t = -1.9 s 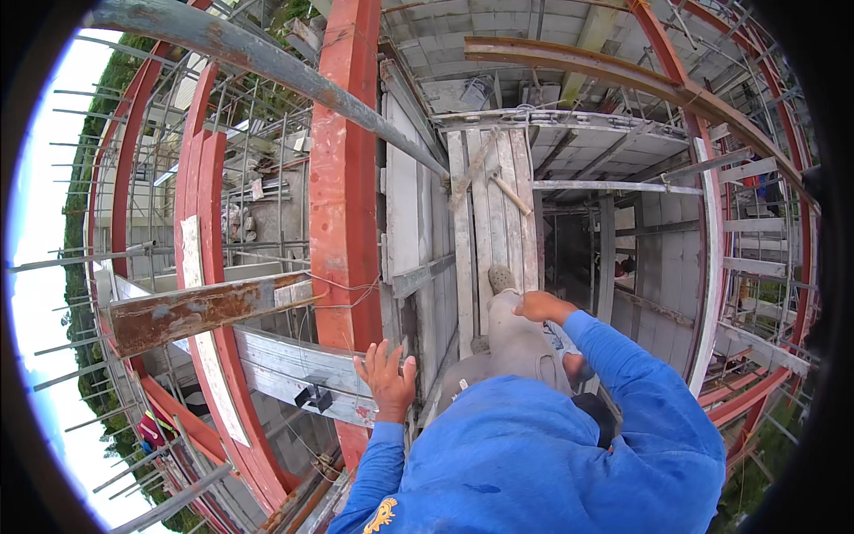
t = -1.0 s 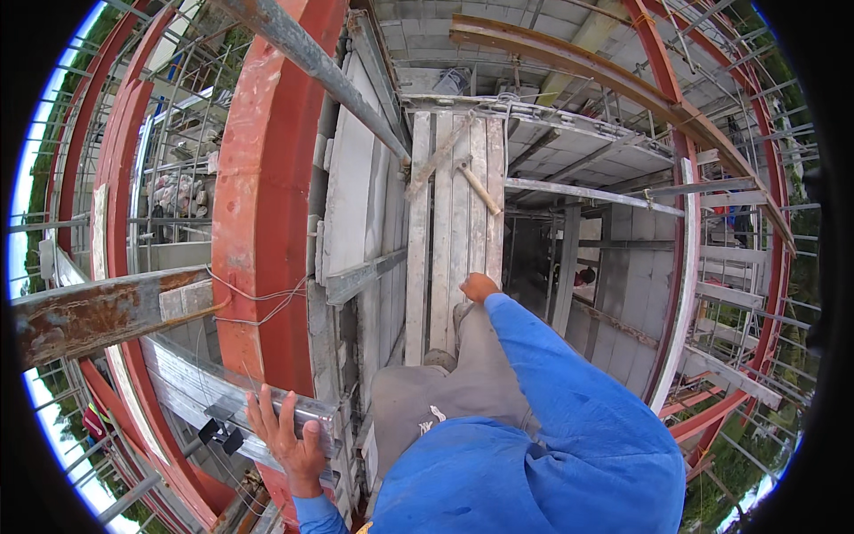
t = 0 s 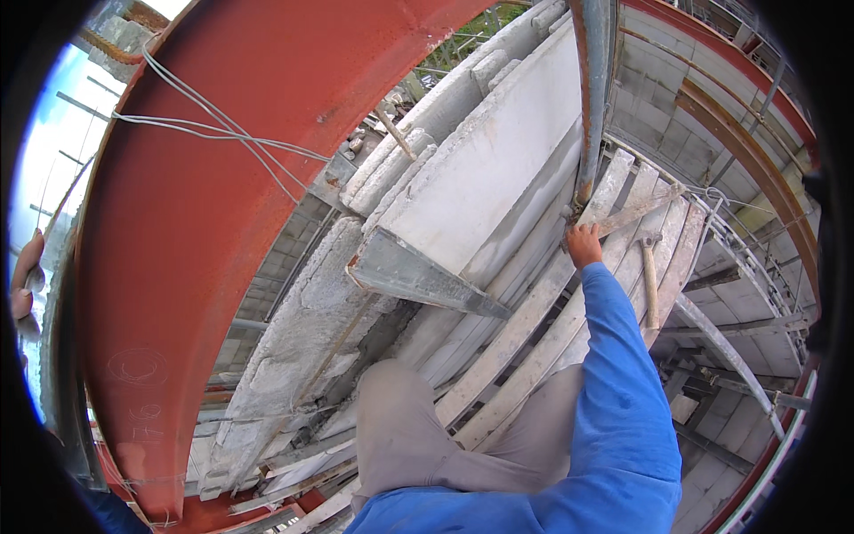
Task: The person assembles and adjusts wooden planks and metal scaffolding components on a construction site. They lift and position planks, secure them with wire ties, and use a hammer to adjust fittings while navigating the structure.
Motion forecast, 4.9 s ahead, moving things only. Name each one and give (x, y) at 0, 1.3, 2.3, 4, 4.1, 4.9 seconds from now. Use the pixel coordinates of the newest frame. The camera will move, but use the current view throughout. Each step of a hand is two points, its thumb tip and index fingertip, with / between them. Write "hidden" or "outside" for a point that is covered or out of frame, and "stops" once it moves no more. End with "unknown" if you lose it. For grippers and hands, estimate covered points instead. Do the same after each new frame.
short wooden plank: (632, 212) (291, 381) (252, 314) (325, 378) (323, 378) (296, 402)
wooden-handled claw hammer: (650, 278) (650, 278) (650, 278) (655, 270) (655, 270) (633, 254)
right hand: (573, 238)/(573, 235) (321, 322)/(331, 288) (326, 260)/(335, 230) (642, 300)/(660, 289) (641, 302)/(657, 292) (633, 279)/(638, 280)

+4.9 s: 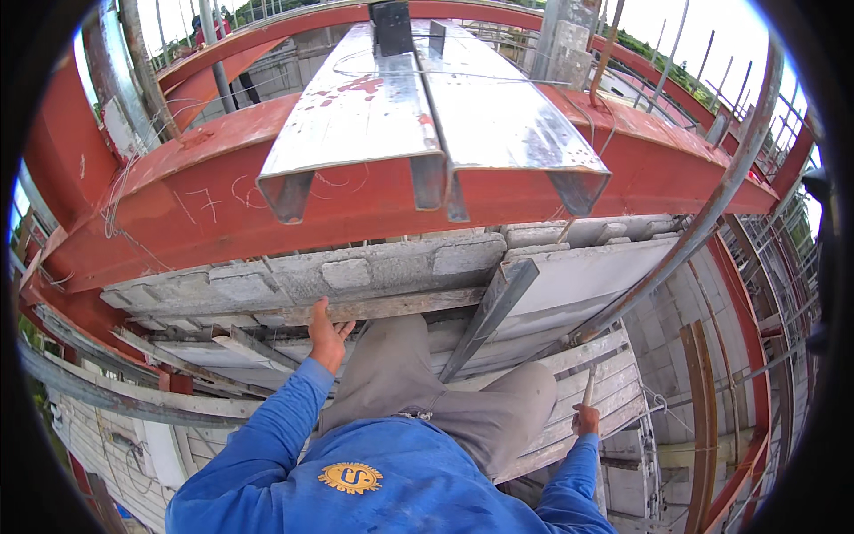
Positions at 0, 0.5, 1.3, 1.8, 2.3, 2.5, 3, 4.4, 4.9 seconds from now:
short wooden plank: (374, 308) (366, 312) (372, 308) (364, 309) (369, 318) (369, 316) (355, 333) (359, 379) (369, 335)
wooden-handled claw hammer: (590, 387) (521, 322) (442, 278) (444, 274) (457, 268) (470, 264) (473, 252) (278, 376) (209, 394)
left hand: (322, 299)/(328, 301) (333, 300)/(341, 301) (335, 294)/(336, 305) (326, 292)/(332, 302) (329, 298)/(340, 314) (340, 297)/(347, 310) (335, 315)/(342, 329) (348, 356)/(359, 364) (350, 320)/(368, 343)
right hand: (575, 405)/(578, 408) (549, 345)/(558, 336) (496, 281)/(500, 270) (495, 278)/(501, 264) (503, 277)/(514, 260) (512, 273)/(522, 256) (515, 272)/(529, 257) (325, 402)/(353, 391) (266, 367)/(277, 348)

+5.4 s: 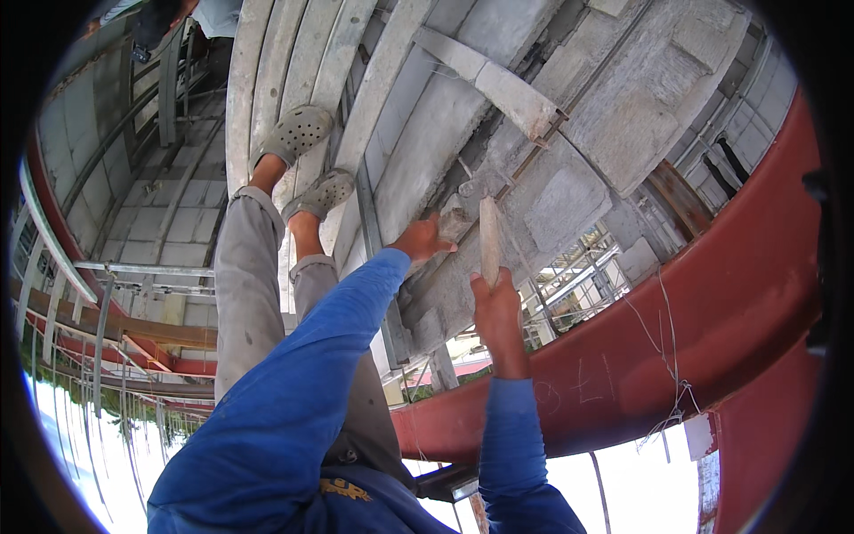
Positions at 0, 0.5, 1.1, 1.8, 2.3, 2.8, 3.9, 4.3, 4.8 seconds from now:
short wooden plank: (447, 230) (441, 228) (445, 226) (440, 228) (440, 221) (438, 224) (285, 209) (312, 63) (326, 29)
wooden-handled claw hammer: (490, 232) (665, 239) (496, 220) (526, 201) (486, 223) (502, 222) (396, 274) (391, 232) (379, 223)
left hand: (457, 250)/(435, 217) (451, 242)/(431, 208) (451, 243)/(435, 208) (448, 243)/(433, 207) (447, 239)/(430, 203) (437, 226)/(429, 194) (287, 212)/(271, 195) (239, 51)/(254, 59) (268, 33)/(277, 47)
right hand: (475, 274)/(488, 273) (552, 240)/(568, 236) (485, 267)/(495, 264) (502, 257)/(509, 255) (476, 264)/(491, 261) (476, 263)/(484, 262) (394, 296)/(398, 309) (386, 257)/(386, 268) (372, 248)/(377, 257)

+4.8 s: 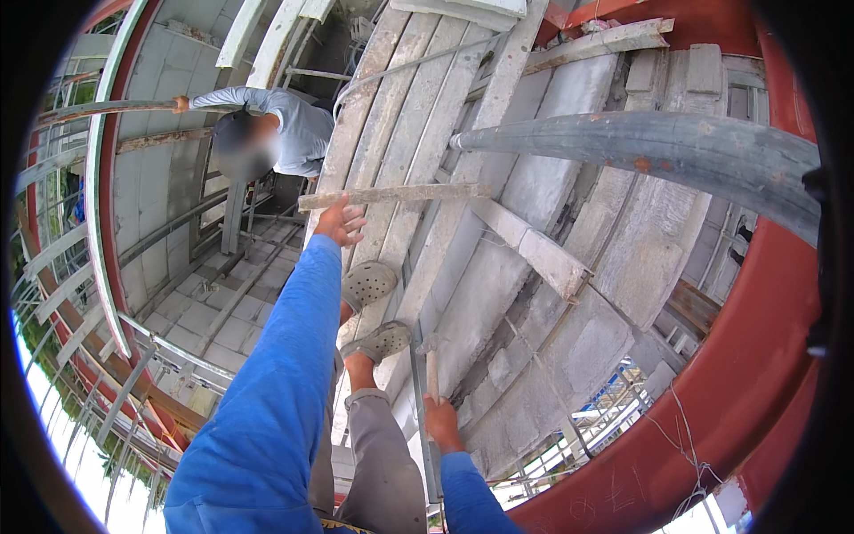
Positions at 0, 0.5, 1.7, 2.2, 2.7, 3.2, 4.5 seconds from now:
wooden-handled claw hammer: (432, 374) (423, 330) (372, 267) (372, 267) (372, 267) (372, 267) hidden
left hand: (347, 191)/(352, 205) (365, 400)/(356, 393) (339, 424)/(330, 401) (422, 445)/(298, 253) unknown
right hand: (425, 395)/(428, 404) (417, 357)/(424, 366) (352, 361)/(354, 355) (325, 406)/(329, 399) (330, 397)/(366, 384) unknown

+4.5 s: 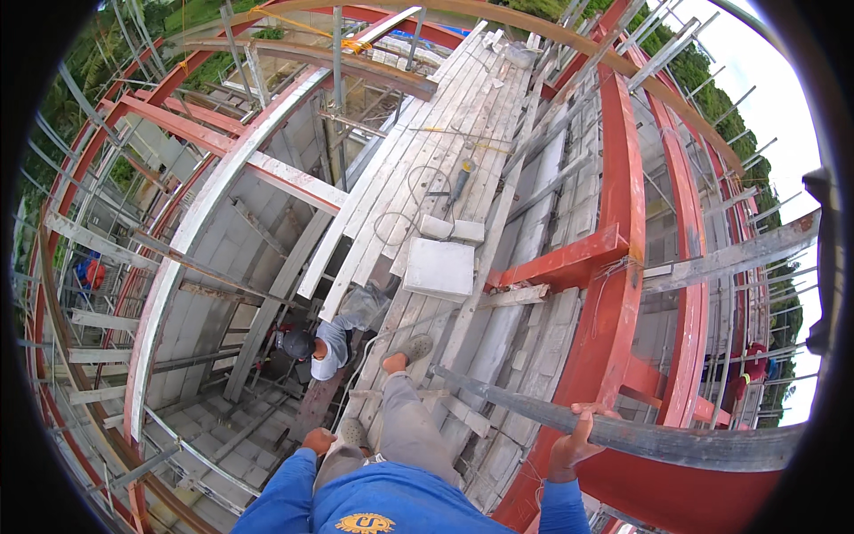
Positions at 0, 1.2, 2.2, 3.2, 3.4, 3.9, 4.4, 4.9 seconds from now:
left hand: (336, 439)/(332, 442) (406, 187)/(401, 192) (393, 76)/(389, 83) (502, 10)/(500, 14) (501, 36)/(497, 38) (526, 55)/(524, 51) (521, 53)/(518, 53) (507, 65)/(508, 69)
right hand: (584, 414)/(602, 410) (515, 235)/(516, 244) (515, 127)/(513, 131) (553, 29)/(557, 31) (555, 29)/(555, 33) (557, 22)/(557, 30) (556, 21)/(556, 29) (552, 19)/(556, 23)

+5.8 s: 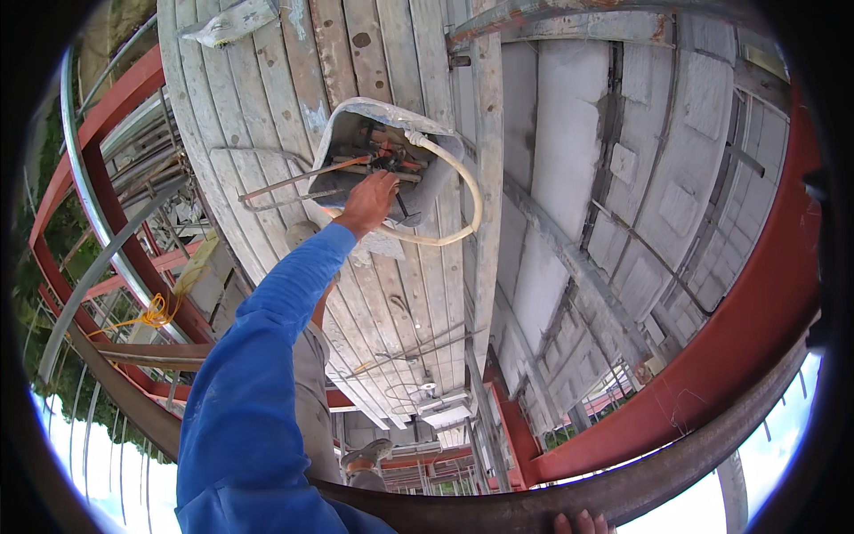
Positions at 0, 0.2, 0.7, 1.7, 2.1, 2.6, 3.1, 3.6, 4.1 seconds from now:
black metal brackets: (398, 204) (361, 210) (362, 168) (383, 153) (415, 206) outside outside outside outside
left hand: (396, 193)/(399, 178) (357, 201)/(354, 189) (381, 157)/(377, 157) (380, 139)/(379, 134) (396, 191)/(421, 181) (363, 361)/(383, 357) outside outside outside
right hand: outside outside outside outside outside (542, 519)/(545, 491) outside outside outside/(503, 528)

